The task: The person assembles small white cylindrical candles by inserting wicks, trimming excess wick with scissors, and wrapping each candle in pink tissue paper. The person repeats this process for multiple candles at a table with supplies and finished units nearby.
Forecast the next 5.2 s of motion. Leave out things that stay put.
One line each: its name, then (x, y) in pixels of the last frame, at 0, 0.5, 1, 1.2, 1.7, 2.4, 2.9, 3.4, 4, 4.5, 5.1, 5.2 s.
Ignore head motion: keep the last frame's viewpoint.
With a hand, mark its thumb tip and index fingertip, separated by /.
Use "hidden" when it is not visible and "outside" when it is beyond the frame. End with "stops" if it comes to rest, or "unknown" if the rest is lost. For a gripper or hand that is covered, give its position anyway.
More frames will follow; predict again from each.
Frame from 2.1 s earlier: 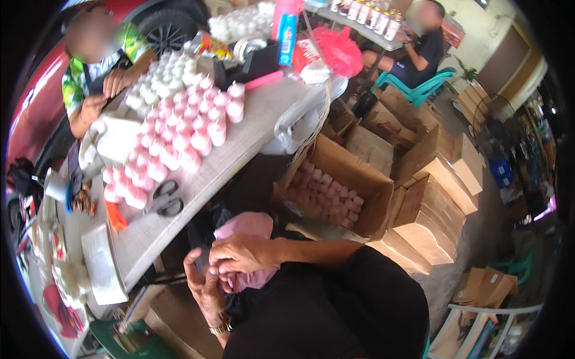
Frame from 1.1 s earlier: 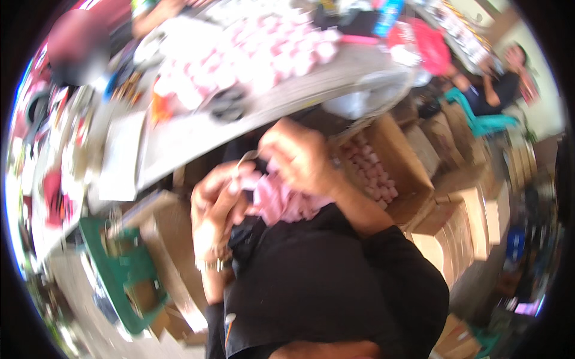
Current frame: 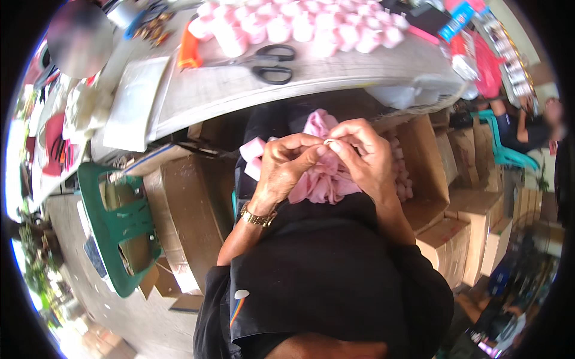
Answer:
small pale pink candle: hidden hidden hidden hidden hidden hidden hidden hidden hidden (252, 135) (328, 122) (320, 162)
white wick string: (325, 142) (320, 142) (319, 142) (319, 141) (316, 138) (326, 142) (322, 144) (320, 148) (293, 133) (314, 110) (303, 117) (301, 118)
left hand: (322, 148)/(325, 145) (311, 146)/(313, 145) (316, 147)/(311, 143) (313, 144)/(312, 140) (312, 144)/(313, 140) (321, 153)/(321, 149) (316, 150)/(313, 143) (314, 152)/(309, 147) (265, 162)/(257, 136) (272, 148)/(255, 120) (315, 161)/(315, 107) (299, 145)/(288, 107)
right hand: (333, 141)/(334, 133) (324, 145)/(323, 138) (327, 138)/(321, 134) (325, 136)/(322, 131) (322, 138)/(320, 133) (327, 137)/(330, 135) (333, 140)/(336, 132) (327, 145)/(326, 141) (323, 119)/(317, 114) (402, 87)/(407, 60) (343, 120)/(331, 111) (335, 128)/(324, 121)

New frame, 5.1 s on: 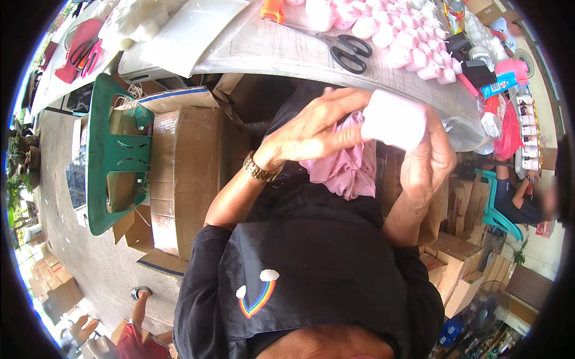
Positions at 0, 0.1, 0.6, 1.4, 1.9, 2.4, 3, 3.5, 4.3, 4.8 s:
pink cloth: (346, 163) (346, 163) (341, 154) (411, 189) (413, 174) (400, 150) (378, 145) (383, 143) (395, 144) (383, 147)
small pale pink candle: (394, 119) (379, 150) (297, 123) (317, 128) (328, 136) (335, 142) (318, 141) (312, 139) (337, 153) (327, 153)
white wick string: (371, 107) (368, 108) (327, 103) (340, 99) (343, 111) (345, 124) (336, 127) (333, 122) (353, 148) (348, 141)
left hand: (368, 149)/(382, 104) (350, 131)/(351, 95) (314, 135)/(315, 126) (325, 128)/(325, 123) (334, 141)/(342, 133) (361, 143)/(360, 124) (341, 140)/(337, 140) (332, 138)/(330, 141) (358, 160)/(359, 151) (346, 161)/(342, 161)
right hand: (412, 122)/(402, 111) (402, 126)/(395, 117) (341, 152)/(350, 136) (410, 145)/(398, 137) (380, 152)/(377, 146) (349, 144)/(352, 124) (391, 147)/(365, 127) (390, 149)/(372, 125) (398, 159)/(380, 117) (397, 162)/(393, 134)

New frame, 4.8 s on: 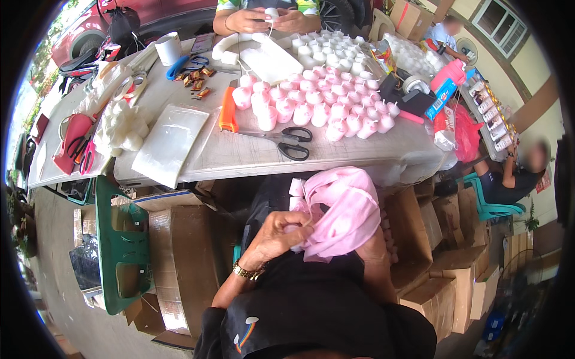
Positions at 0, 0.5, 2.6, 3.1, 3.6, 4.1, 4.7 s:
pink cloth: (341, 211) (338, 216) (334, 212) (366, 206) (362, 208) (356, 222) (339, 215)
small pale pink candle: (295, 231) hidden (248, 222) hidden hidden hidden hidden
white wick string: (309, 216) (306, 202) (250, 187) (295, 187) (275, 188) (281, 179) (245, 194)
left hand: (311, 232)/(309, 233) (321, 215)/(319, 213) (255, 198)/(268, 204) (305, 209)/(301, 193) (282, 206)/(274, 201) (290, 184)/(286, 177) (266, 192)/(266, 181)
right hand: (357, 219)/(351, 195) (337, 247)/(337, 209) (415, 202)/(409, 179) (437, 195)/(447, 182) (445, 209)/(457, 200) (449, 222)/(460, 213) (438, 201)/(440, 190)

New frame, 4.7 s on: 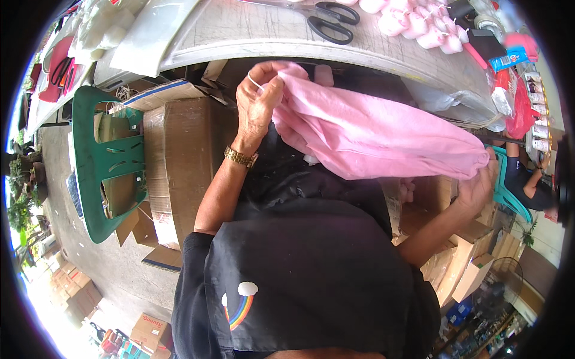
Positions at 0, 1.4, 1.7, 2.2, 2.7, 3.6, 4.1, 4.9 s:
pink cloth: (373, 130) (367, 119) (376, 141) (332, 135) (336, 166) (351, 144) (352, 151) (329, 166)
small pale pink candle: hidden (225, 84) (244, 148) (274, 94) (294, 109) (277, 152) (304, 142) (308, 186)
white wick string: (254, 82) hidden (253, 116) (276, 65) hidden hidden hidden (349, 129)
left hand: (283, 81)/(285, 68) (251, 75)/(253, 66) (266, 159)/(276, 150) (304, 101)/(312, 96) (305, 80)/(314, 92) (274, 181)/(304, 134) (327, 171)/(331, 131) (326, 219)/(330, 202)
right hand: (481, 162)/(486, 151) (479, 133)/(481, 124) (484, 168)/(483, 160) (338, 153)/(330, 154) (331, 167)/(315, 157) (310, 145)/(307, 128) (310, 151)/(312, 135) (288, 177)/(292, 162)

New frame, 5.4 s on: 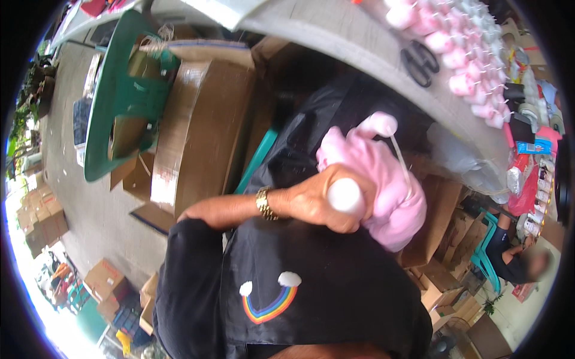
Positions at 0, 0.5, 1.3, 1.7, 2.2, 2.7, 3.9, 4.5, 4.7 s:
pink cloth: (385, 188) (393, 184) (368, 158) (377, 198) stops
black-handled scissors: (410, 52) (410, 52) (410, 52) (399, 41) (474, 128) (483, 163) (467, 152) (454, 146) (450, 146)
small pale pink candle: (346, 197) (346, 179) (367, 193) (341, 293) (384, 182) (397, 146) (391, 153) (395, 152) (400, 150)
small pale pink candle: (383, 124) (383, 124) (383, 124) (368, 143) (328, 112) stops
white wick string: (401, 157) (399, 140) (396, 132) (373, 122) (352, 114) (315, 129) (314, 129) (319, 126) (323, 122)
left hand: (354, 234)/(358, 222) (355, 210)/(362, 198) (373, 224)/(391, 189) (252, 316)/(381, 302) (380, 194)/(394, 167) (398, 156)/(399, 145) (391, 162)/(391, 155) (404, 156)/(397, 151) (402, 151)/(398, 145)
right hand: (330, 182)/(344, 172) (350, 192)/(369, 183) (378, 178)/(376, 173) (394, 69)/(408, 45) (450, 135)/(466, 120) (456, 160)/(466, 153) (440, 157)/(448, 147) (442, 151)/(448, 144) (448, 152)/(456, 143)

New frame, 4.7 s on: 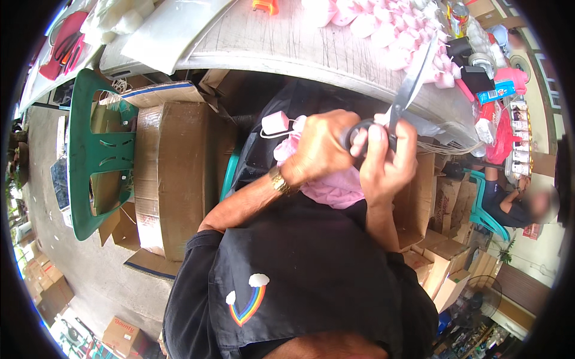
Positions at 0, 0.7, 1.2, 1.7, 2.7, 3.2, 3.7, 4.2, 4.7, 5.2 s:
black-handled scissors: (392, 121) (369, 184) (362, 192) (365, 191) (367, 181) (390, 161) (372, 188) (391, 169) (405, 133) (355, 181)
small pale pink candle: (352, 140) (345, 143) (340, 159) (338, 166) (342, 156) (353, 159) (356, 145) (359, 163) (406, 203) (258, 170)
small pale pink candle: (275, 123) (275, 123) (275, 123) (275, 123) (275, 123) (275, 123) (275, 123) (275, 123) (351, 125) (348, 126)
white wick string: (271, 136) hidden hidden (277, 139) (283, 137) (288, 136) (293, 135) (298, 134) (370, 140) (312, 155)
left hand: (355, 141)/(349, 137) (360, 184)/(361, 144) (352, 189)/(342, 166) (353, 196)/(337, 177) (362, 186)/(346, 173) (364, 166)/(368, 162) (361, 156)/(364, 138) (366, 168)/(368, 150) (416, 192)/(414, 204) (264, 157)/(276, 163)
right hand: (392, 127)/(399, 116) (380, 184)/(367, 197) (371, 198)/(360, 214) (370, 204)/(362, 214) (372, 184)/(362, 198) (387, 168)/(378, 158) (368, 192)/(360, 199) (389, 167)/(379, 172) (387, 183)/(381, 152) (359, 211)/(347, 168)

